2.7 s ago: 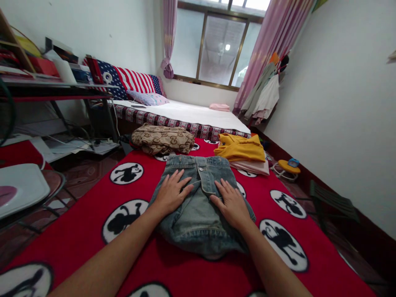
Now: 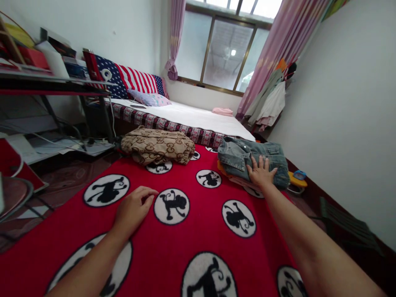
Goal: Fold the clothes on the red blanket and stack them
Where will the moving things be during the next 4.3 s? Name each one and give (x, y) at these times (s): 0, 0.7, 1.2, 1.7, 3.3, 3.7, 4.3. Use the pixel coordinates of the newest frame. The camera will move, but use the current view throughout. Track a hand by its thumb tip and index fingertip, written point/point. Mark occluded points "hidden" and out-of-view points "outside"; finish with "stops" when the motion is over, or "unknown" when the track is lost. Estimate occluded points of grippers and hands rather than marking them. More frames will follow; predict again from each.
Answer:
brown patterned jacket: (158, 146) (158, 146) (158, 146) hidden hidden (231, 166) (191, 171)
left hand: (153, 195)/(158, 195) (151, 195)/(158, 190) (136, 143)/(121, 134) unknown
right hand: (248, 165)/(252, 159) (211, 206)/(217, 196) (216, 204)/(213, 203) (217, 202)/(214, 204) unknown

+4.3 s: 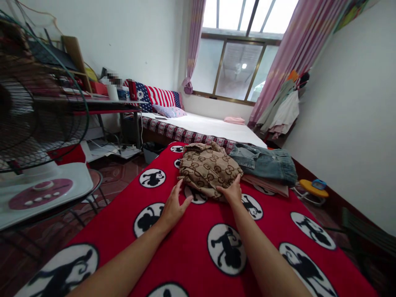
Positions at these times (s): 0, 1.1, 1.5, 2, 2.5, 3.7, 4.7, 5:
brown patterned jacket: (209, 169) (194, 217) (194, 222) (206, 226) (205, 238) (203, 233) (201, 205) (201, 205)
left hand: (191, 196)/(183, 180) (158, 178)/(155, 172) (198, 209)/(201, 199) (173, 193)/(161, 198) (166, 192)/(166, 185) (175, 194)/(170, 165) (191, 176)/(191, 158) (190, 253)/(200, 221)
right hand: (217, 187)/(238, 175) (227, 286)/(220, 285) (214, 230)/(210, 213) (278, 236)/(286, 238) (292, 236)/(286, 232) (243, 210)/(251, 183) (235, 185)/(236, 169) (270, 215)/(258, 209)

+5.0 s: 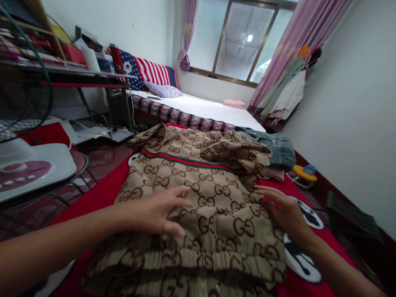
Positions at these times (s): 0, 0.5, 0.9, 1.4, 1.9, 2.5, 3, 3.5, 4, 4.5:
brown patterned jacket: (195, 190) (197, 194) (191, 207) (187, 203) (186, 201) (186, 200) (185, 201) (185, 210) (190, 203) (192, 201)
left hand: (181, 238)/(193, 206) (156, 256)/(184, 251) outside (223, 214)/(221, 190) (223, 216)/(225, 194) (225, 221)/(229, 201) (227, 226)/(232, 205) (213, 193)/(211, 180) (157, 147)/(146, 130) (164, 97)/(167, 96)
right hand: (266, 199)/(254, 194) (266, 227)/(257, 220) unknown

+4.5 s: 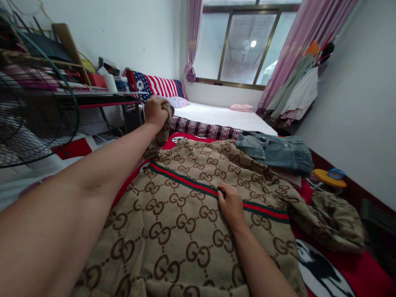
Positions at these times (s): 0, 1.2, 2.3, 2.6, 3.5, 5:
brown patterned jacket: (198, 210) (205, 230) (221, 214) (214, 208) (214, 208) (227, 224)
left hand: (169, 111)/(172, 109) (157, 212)/(166, 189) (207, 191)/(199, 177) (206, 192)/(198, 173) (209, 194)/(204, 178) (212, 191)/(208, 177)
right hand: (220, 191)/(216, 188) (258, 151)/(253, 143) (270, 177)/(270, 177) (221, 163)/(225, 159) (200, 161)/(200, 156) (282, 186)/(280, 185)

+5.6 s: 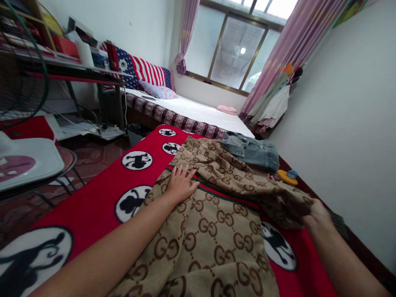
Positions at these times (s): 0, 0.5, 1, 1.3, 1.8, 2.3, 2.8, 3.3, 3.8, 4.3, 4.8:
brown patterned jacket: (207, 210) (202, 205) (205, 202) (204, 201) (201, 199) (205, 196) (202, 202) (202, 202) (201, 209) (193, 212) (194, 214)
left hand: (198, 182)/(195, 170) (161, 148)/(171, 151) (194, 169)/(194, 154) (185, 169)/(191, 162) (176, 162)/(180, 157) (190, 144)/(195, 139) (194, 177)/(190, 162) (193, 187)/(196, 175) (193, 180)/(198, 162) (191, 181)/(202, 164) (201, 170)/(212, 165)
right hand: (307, 190)/(293, 184) (202, 209)/(195, 204) outside/(145, 265) outside/(141, 292) (166, 228)/(170, 201) (153, 246)/(156, 205) (156, 237)/(160, 206) (288, 199)/(306, 198) (292, 153)/(291, 148) (255, 224)/(256, 209) (256, 276)/(256, 246)

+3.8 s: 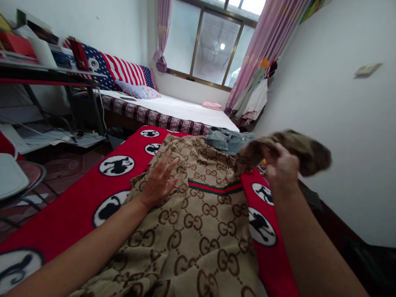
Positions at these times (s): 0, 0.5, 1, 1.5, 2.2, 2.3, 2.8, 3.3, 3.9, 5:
brown patterned jacket: (189, 206) (184, 210) (185, 212) (171, 202) (171, 192) (171, 190) (169, 191) (169, 192) (168, 196) (172, 192)
left hand: (176, 179)/(179, 160) (175, 180)/(183, 162) (186, 168)/(196, 162) (170, 136)/(174, 136) (145, 160)/(154, 154) (143, 158)/(152, 153) (138, 159)/(146, 157) (133, 146)/(132, 146) (160, 132)/(167, 113) (186, 173)/(189, 167)
right hand: (261, 142)/(260, 137) (237, 212)/(238, 198) (240, 259)/(240, 231) (187, 247)/(189, 208) (219, 159)/(221, 149) (219, 154)/(219, 148) (197, 156)/(201, 146) (186, 163)/(186, 157) (205, 159)/(195, 158) (179, 252)/(167, 238)

